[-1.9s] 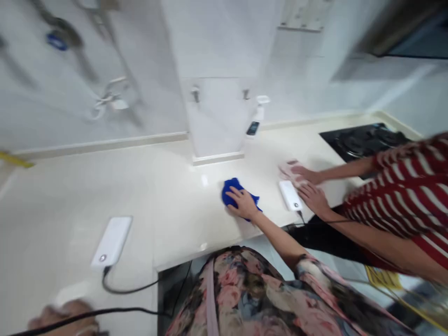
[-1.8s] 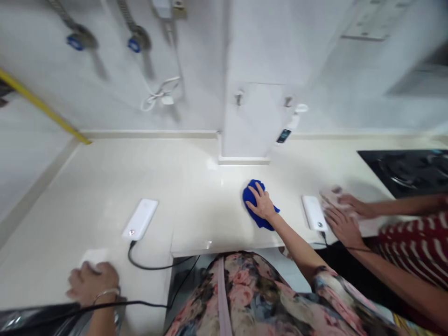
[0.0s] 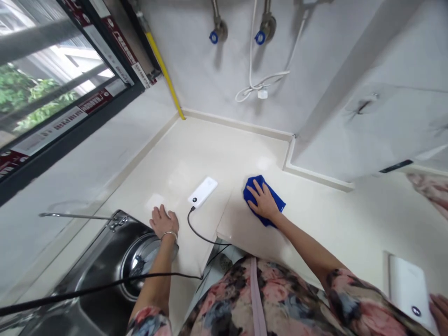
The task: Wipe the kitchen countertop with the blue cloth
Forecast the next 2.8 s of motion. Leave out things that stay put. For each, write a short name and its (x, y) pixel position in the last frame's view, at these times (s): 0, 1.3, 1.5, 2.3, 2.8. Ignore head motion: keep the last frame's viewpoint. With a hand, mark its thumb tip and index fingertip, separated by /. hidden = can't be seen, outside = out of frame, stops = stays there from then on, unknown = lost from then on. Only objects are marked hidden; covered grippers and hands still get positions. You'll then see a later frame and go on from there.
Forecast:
blue cloth: (262, 199) (269, 192) (265, 177) (263, 155) (264, 189)
right hand: (249, 201)/(248, 187) (256, 190)/(258, 177) (252, 176)/(255, 164) (251, 153)/(256, 143) (251, 185)/(255, 173)

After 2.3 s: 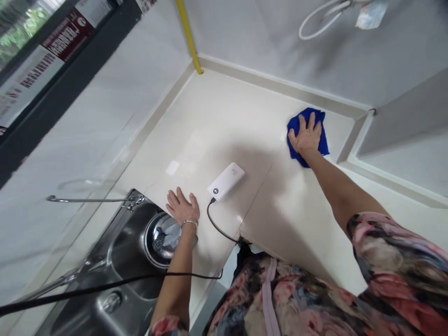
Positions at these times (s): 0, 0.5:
blue cloth: (308, 135) (304, 185)
right hand: (291, 130)/(302, 116) (287, 177)/(295, 161)

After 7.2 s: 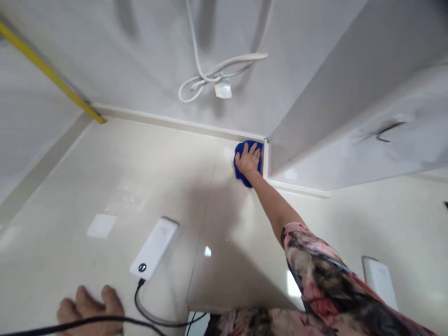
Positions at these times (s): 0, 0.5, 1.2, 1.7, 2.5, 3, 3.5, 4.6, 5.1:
blue cloth: (249, 161) (202, 167) (248, 256) (202, 204) (241, 164) (253, 213) (264, 267) (234, 217) (243, 260)
right hand: (239, 155)/(249, 145) (191, 170)/(186, 156) (243, 267)/(225, 261) (193, 212)/(180, 205) (228, 161)/(229, 148) (239, 210)/(240, 193) (250, 264)/(246, 244) (218, 217)/(220, 199) (232, 271)/(220, 255)

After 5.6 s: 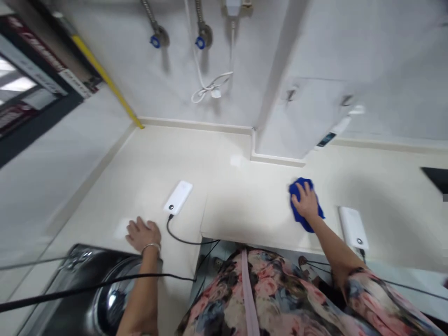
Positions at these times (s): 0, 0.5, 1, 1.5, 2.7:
blue cloth: (305, 203) (267, 181) (234, 193) (275, 211) (237, 151)
right hand: (292, 195)/(296, 184) (255, 175)/(264, 165) (223, 197)/(220, 184) (263, 212)/(259, 197) (229, 152)/(232, 141)

